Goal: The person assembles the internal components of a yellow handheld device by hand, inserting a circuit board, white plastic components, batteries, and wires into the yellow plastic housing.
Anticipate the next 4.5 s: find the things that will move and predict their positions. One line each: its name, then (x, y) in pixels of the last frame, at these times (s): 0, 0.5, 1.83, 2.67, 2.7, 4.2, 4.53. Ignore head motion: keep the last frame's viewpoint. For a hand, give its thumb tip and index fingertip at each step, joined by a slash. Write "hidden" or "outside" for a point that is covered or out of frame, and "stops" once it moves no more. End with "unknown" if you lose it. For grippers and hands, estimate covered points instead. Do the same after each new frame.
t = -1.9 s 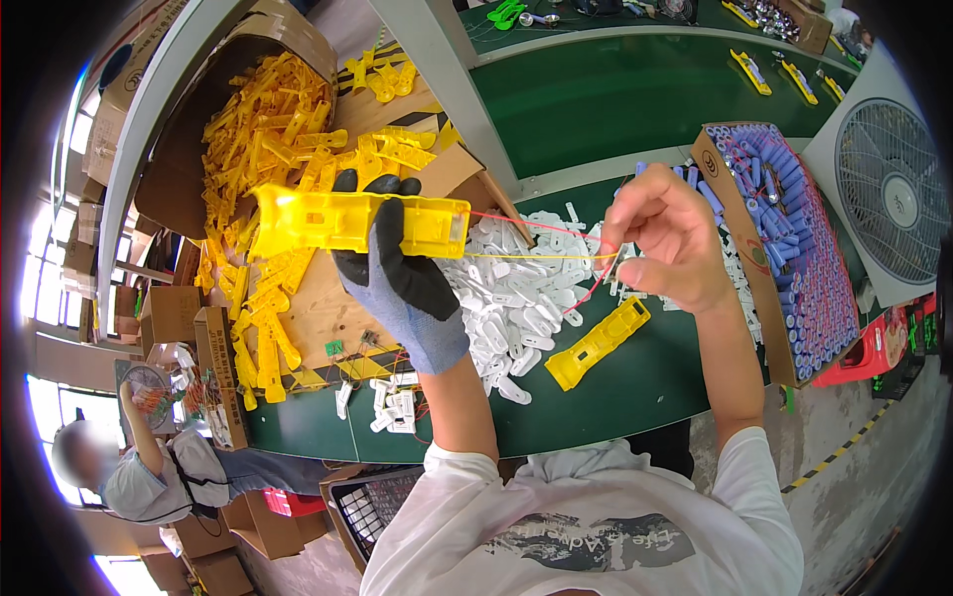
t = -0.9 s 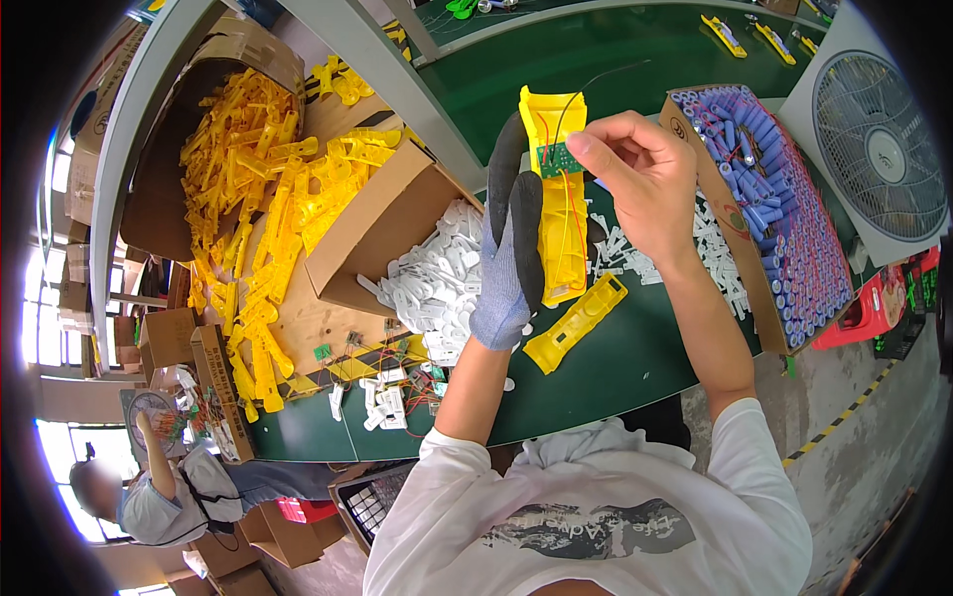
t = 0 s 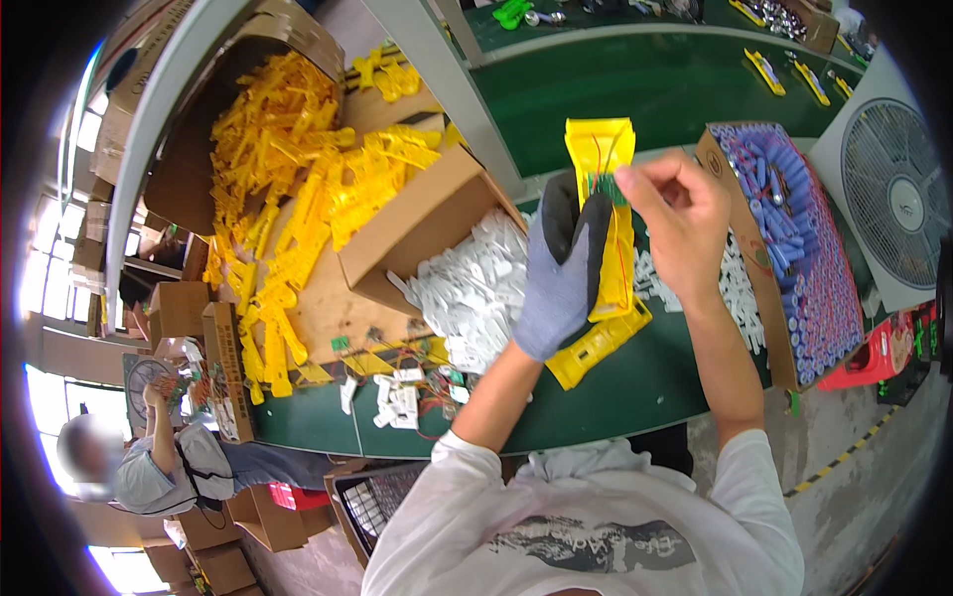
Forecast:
yellow plastic housing: (608, 219) (580, 218) (632, 296) (631, 395) (632, 395) (654, 341) (657, 361)
green circuit board with wires: (606, 188) (579, 187) (613, 279) hidden hidden hidden hidden
left hand: (604, 203)/(598, 173) (566, 195)/(573, 176) (601, 304)/(571, 265) (628, 418)/(636, 394) (629, 418)/(636, 395) (657, 350)/(642, 340) (635, 377)/(631, 365)
right hand: (623, 175)/(629, 182) (607, 187)/(614, 199) (660, 345)/(685, 301) (654, 416)/(656, 386) (652, 415)/(654, 386) (700, 309)/(699, 305) (700, 356)/(705, 354)

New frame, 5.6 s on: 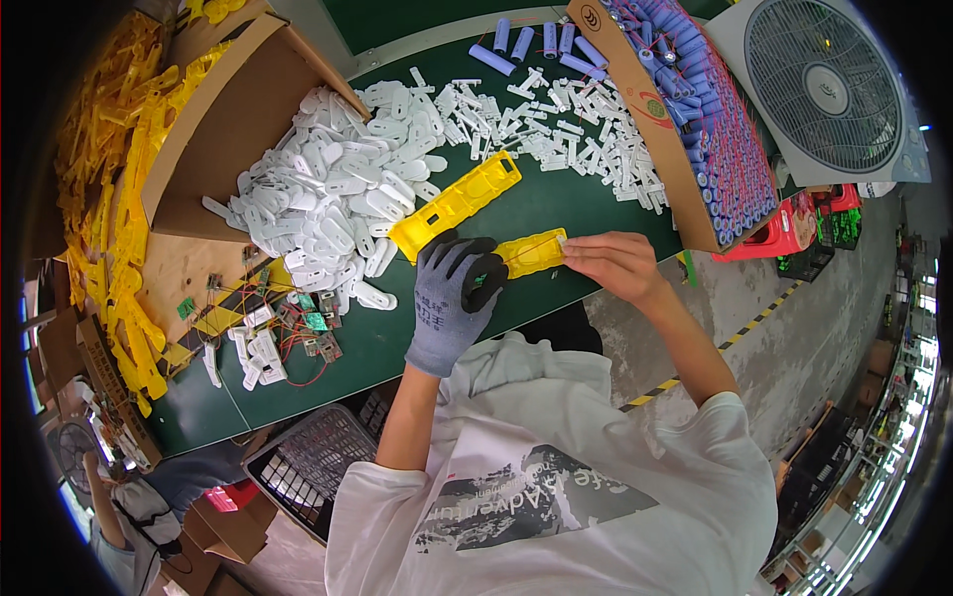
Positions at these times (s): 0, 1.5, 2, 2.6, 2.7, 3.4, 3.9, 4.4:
purple cylindrical battery: (491, 60) (551, 177) (533, 249) (551, 256) (558, 263) (526, 309) (532, 263) (525, 261)
right hand: (574, 266)/(575, 259) (542, 191)/(559, 174) (534, 264)/(531, 240) (550, 268)/(555, 244) (551, 277)/(559, 253) (528, 309)/(538, 294) (536, 273)/(538, 255) (542, 275)/(533, 255)

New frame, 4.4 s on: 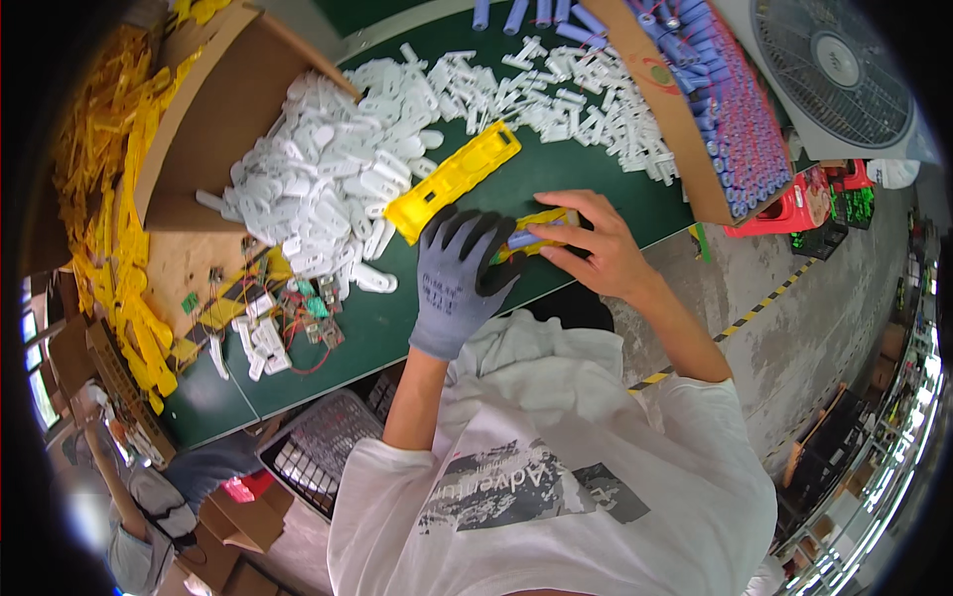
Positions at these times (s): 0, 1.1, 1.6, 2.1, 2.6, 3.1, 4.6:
yellow plastic housing: (512, 240) (514, 239) (418, 241) (397, 230) (435, 231) (472, 240) outside
green circuit board with wires: (496, 259) hidden (388, 245) (370, 214) (410, 208) (455, 214) hidden
purple cylindrical battery: (530, 235) (539, 239) (442, 255) (399, 266) (440, 278) hidden outside
small white plastic strip: hidden hidden hidden (437, 293) (460, 301) (490, 306) hidden
small white plastic piece: hidden hidden hidden (439, 115) (456, 192) (485, 200) hidden
left hand: (514, 263)/(508, 224) (512, 259)/(515, 229) (481, 263)/(373, 231) (407, 237)/(349, 195) (419, 218)/(410, 193) (466, 223)/(453, 191) outside
right hand: (549, 249)/(538, 229) (574, 220)/(578, 213) (493, 245)/(495, 238) (433, 124)/(439, 110) (464, 186)/(466, 190) (474, 220)/(476, 207) unknown

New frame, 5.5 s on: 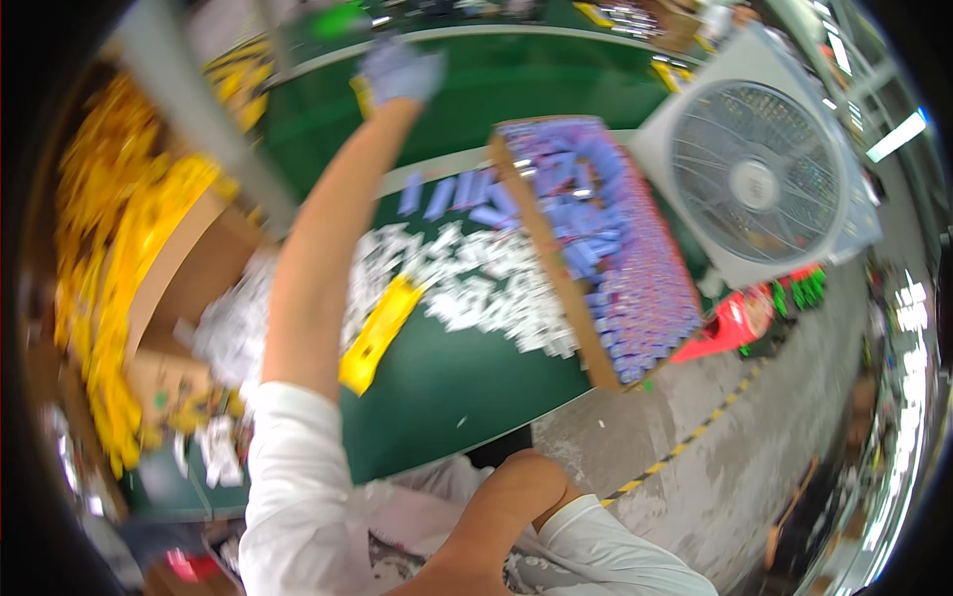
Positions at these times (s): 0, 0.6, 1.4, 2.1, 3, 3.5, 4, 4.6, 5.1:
yellow plastic housing: (363, 92) (370, 111) (370, 111) (370, 111) (370, 111) hidden hidden hidden hidden
yellow plastic housing: (381, 334) (381, 334) (380, 340) (390, 346) (291, 526) (332, 469) (341, 420) (348, 457) (353, 418)
green circuit board with wires: (266, 445) (266, 445) (266, 445) (266, 445) (260, 451) (477, 385) (512, 376) hidden hidden
purple cylindrical battery: (375, 140) (370, 112) (370, 112) (370, 112) (370, 112) hidden hidden hidden hidden
left hand: (440, 52)/(399, 46) (186, 433)/(171, 422) (287, 441)/(249, 419) (405, 459)/(385, 431) (292, 518)/(275, 505) (323, 463)/(338, 442) (364, 430)/(326, 392) (379, 436)/(351, 407) (379, 431)/(378, 405)
right hand: outside outside (395, 369)/(393, 360) (406, 359)/(405, 339) (290, 477)/(275, 467) (479, 378)/(485, 357) (446, 393)/(442, 382) (423, 434)/(424, 407) (408, 452)/(416, 394)

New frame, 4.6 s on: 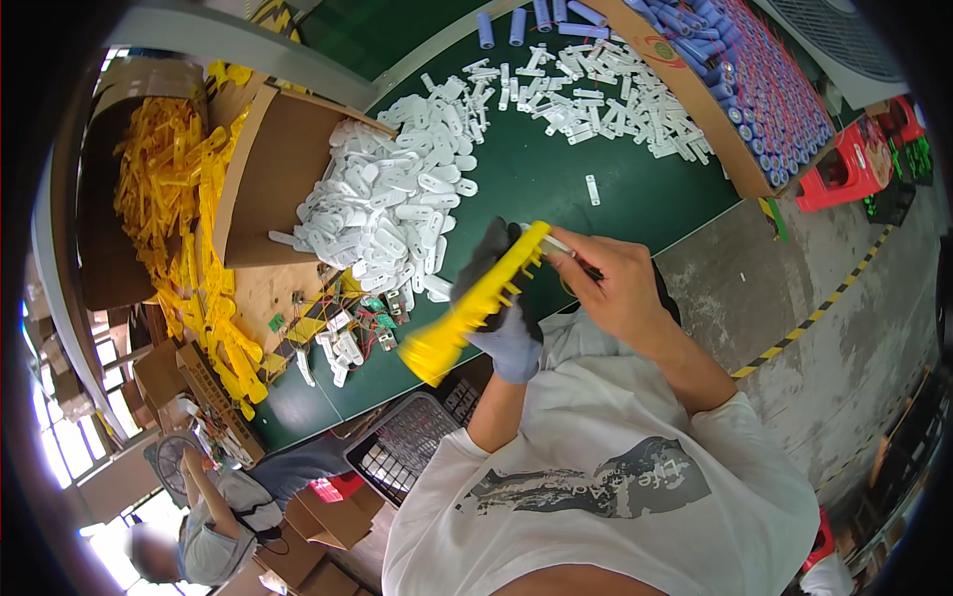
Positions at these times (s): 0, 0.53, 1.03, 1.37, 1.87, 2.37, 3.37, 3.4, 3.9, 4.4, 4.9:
yellow plastic housing: (476, 304) (478, 255) (389, 247) (374, 250) (530, 251) (530, 249) (532, 257) (532, 258) (521, 263) stops
green circuit board with wires: hidden hidden (591, 274) (576, 286) (527, 231) (537, 222) (535, 233) (535, 233) (522, 234) (530, 231) (525, 239)
left hand: (509, 272)/(472, 245) (507, 263)/(502, 234) (417, 230)/(399, 212) (387, 239)/(379, 230) (535, 276)/(518, 217) (528, 264)/(525, 210) (525, 238)/(534, 232) (524, 238)/(533, 233) (511, 240)/(522, 225) (522, 239)/(529, 217) (520, 245)/(522, 222)
right hand: (558, 262)/(556, 230) (544, 284)/(543, 214) (571, 295)/(555, 250) (580, 306)/(567, 264) (525, 214)/(548, 225) (536, 199)/(559, 217) (545, 215)/(570, 231) (547, 218)/(570, 232) (541, 230)/(554, 234) (552, 224)/(560, 226) (544, 232)/(552, 234)

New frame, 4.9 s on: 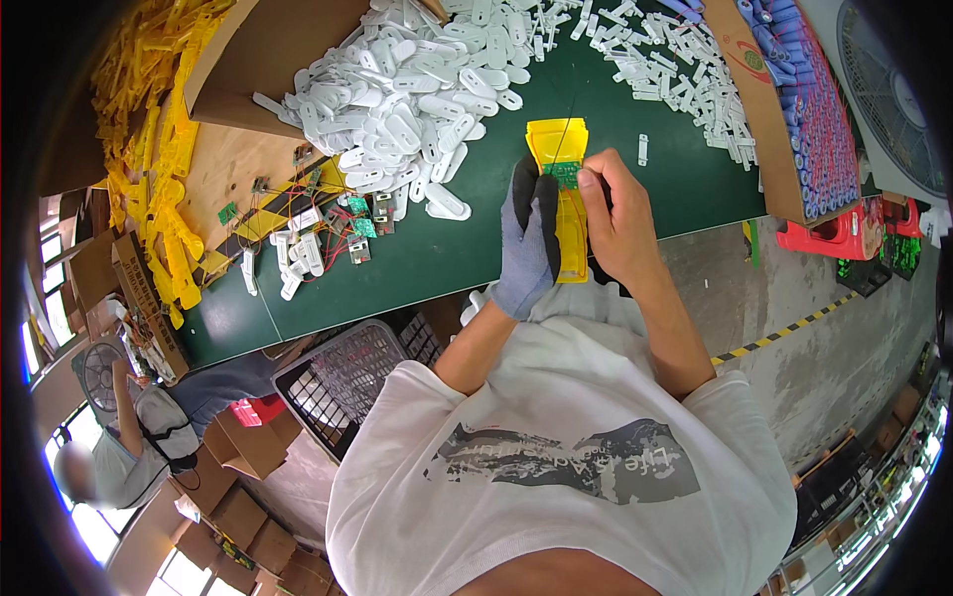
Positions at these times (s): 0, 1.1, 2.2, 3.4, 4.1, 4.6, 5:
yellow plastic housing: (563, 200) (582, 199) (587, 199) (585, 184) (574, 177) (567, 169) (570, 178)
green circuit board with wires: (561, 174) hidden (552, 210) (558, 200) hidden hidden (542, 192)
purple cylindrical battery: outside outside outside outside outside (573, 97) (589, 177)
small white plastic strip: (642, 149) (642, 149) (638, 152) (647, 178) (635, 170) (629, 160) hidden
left hand: (551, 180)/(556, 157) (592, 223)/(601, 182) (574, 209)/(578, 198) (578, 196)/(577, 183) (564, 191)/(565, 179) (558, 183)/(557, 168) (553, 190)/(557, 175)
right hand: (583, 174)/(587, 179) (616, 226)/(616, 170) (643, 152)/(646, 142) (656, 207)/(657, 202) (594, 2)/(618, 19) (587, 111)/(586, 85) (606, 189)/(602, 170)

